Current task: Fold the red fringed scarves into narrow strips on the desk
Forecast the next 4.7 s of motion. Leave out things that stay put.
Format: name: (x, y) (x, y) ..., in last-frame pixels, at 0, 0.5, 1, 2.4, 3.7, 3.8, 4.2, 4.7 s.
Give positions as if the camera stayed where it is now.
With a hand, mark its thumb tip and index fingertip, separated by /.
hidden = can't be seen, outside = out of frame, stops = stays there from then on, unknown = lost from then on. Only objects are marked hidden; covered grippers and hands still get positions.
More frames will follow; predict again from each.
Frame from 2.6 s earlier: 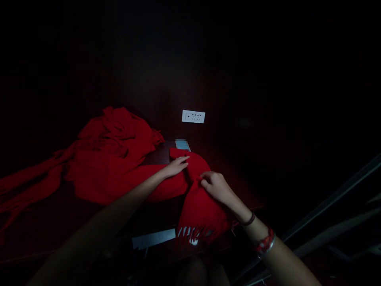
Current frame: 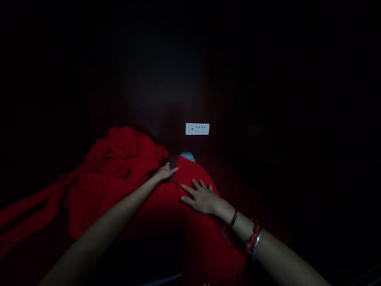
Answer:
red fringed scarf: (176, 207) (172, 210) (172, 207) (173, 211) (168, 214) (167, 214) (169, 215) (170, 217)
left hand: (178, 168)/(172, 163) (174, 178)/(173, 176) (173, 180)/(173, 175) (180, 187)/(175, 178) (171, 195)/(160, 181) (172, 193)/(163, 179) unknown
right hand: (182, 200)/(184, 186) (183, 201)/(186, 187) (181, 158)/(183, 157) (194, 174)/(194, 169) (191, 200)/(197, 184) (189, 198)/(194, 183) unknown

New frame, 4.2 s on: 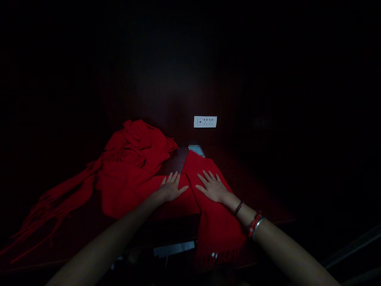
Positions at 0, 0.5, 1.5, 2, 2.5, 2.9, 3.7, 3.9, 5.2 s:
red fringed scarf: (182, 198) (184, 200) (183, 199) (181, 199) (171, 197) (174, 197) (197, 193) (194, 193) (199, 190)

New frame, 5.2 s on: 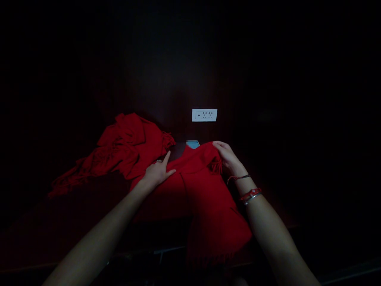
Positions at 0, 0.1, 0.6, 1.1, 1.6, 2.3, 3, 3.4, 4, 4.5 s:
red fringed scarf: (193, 189) (193, 189) (191, 189) (190, 189) (190, 189) (189, 180) (188, 191) (191, 191) (194, 193) (201, 191)
left hand: (173, 169)/(170, 152) (174, 174)/(172, 158) (170, 161)/(174, 149) (159, 149)/(160, 144) (162, 160)/(159, 160) (143, 141)/(147, 144) (163, 149)/(166, 147) (174, 167)/(174, 155) (174, 162)/(181, 161) (185, 160)/(186, 152)
right hand: (212, 145)/(211, 145) (218, 141)/(218, 142) (211, 155)/(208, 145) (220, 167)/(210, 158) (211, 153)/(210, 147) (221, 146)/(219, 137) (196, 182)/(190, 167) (200, 161)/(197, 160) (195, 171)/(186, 161) (212, 148)/(213, 136)

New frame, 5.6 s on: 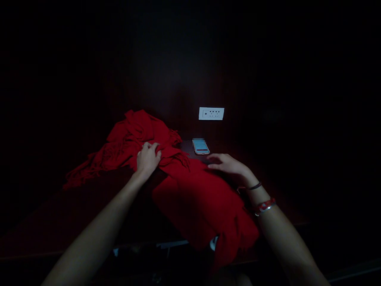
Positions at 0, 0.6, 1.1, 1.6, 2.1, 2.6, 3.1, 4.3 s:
red fringed scarf: (202, 199) (202, 202) (206, 200) (201, 190) (198, 193) (200, 192) (199, 192) (203, 193)
left hand: (163, 152)/(163, 147) (182, 159)/(187, 155) (187, 170)/(193, 169) (179, 166)/(182, 166) (173, 163)/(178, 161) (183, 168)/(186, 157) (181, 168)/(186, 162) (192, 158)/(184, 147)
right hand: (209, 170)/(205, 161) (221, 215)/(213, 192) (235, 186)/(228, 179) (217, 172)/(213, 167) (191, 169)/(184, 168) (193, 162)/(190, 162) (194, 159)/(191, 160) (196, 157)/(193, 158)

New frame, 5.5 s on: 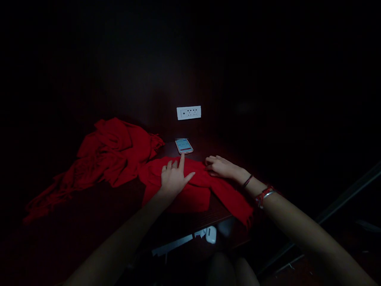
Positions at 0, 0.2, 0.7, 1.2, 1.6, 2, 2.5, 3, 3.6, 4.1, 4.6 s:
red fringed scarf: (196, 184) (198, 185) (197, 186) (199, 188) (201, 189) (203, 191) (200, 189) stops
left hand: (194, 173)/(184, 153) (197, 172)/(191, 155) (189, 167)/(182, 149) (187, 168)/(184, 150) (184, 166)/(191, 155) (175, 155)/(176, 154) (161, 167)/(162, 160) (161, 164)/(162, 158) (166, 162)/(166, 164) (170, 159)/(175, 159) (177, 163)/(181, 163)
right hand: (210, 174)/(206, 173) (204, 167)/(203, 169) (196, 159)/(194, 160) (195, 172)/(193, 171) (216, 164)/(215, 164) (218, 178)/(216, 176) (270, 178)/(270, 180) (221, 180)/(217, 177) (201, 179)/(196, 166) (200, 176)/(192, 172) (199, 174)/(192, 171)

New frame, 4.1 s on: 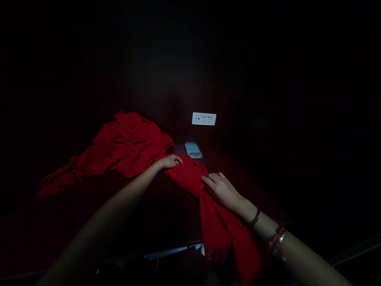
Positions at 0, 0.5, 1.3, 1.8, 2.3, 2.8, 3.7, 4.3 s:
red fringed scarf: (205, 195) (205, 197) (206, 193) (204, 190) (205, 193) (205, 196) (200, 206) (200, 205)
left hand: (179, 161)/(183, 162) (187, 168)/(190, 168) (193, 168)/(193, 169) (190, 164)/(191, 166) (185, 166)/(188, 166) (184, 167)/(186, 162) (177, 171)/(178, 163) (178, 170)/(174, 160)
right hand: (208, 185)/(201, 179) (208, 184)/(201, 179) (201, 164)/(201, 163) (195, 159)/(196, 159) (199, 158)/(199, 160) (196, 174)/(194, 169) (194, 200)/(183, 193) (194, 199)/(184, 193)

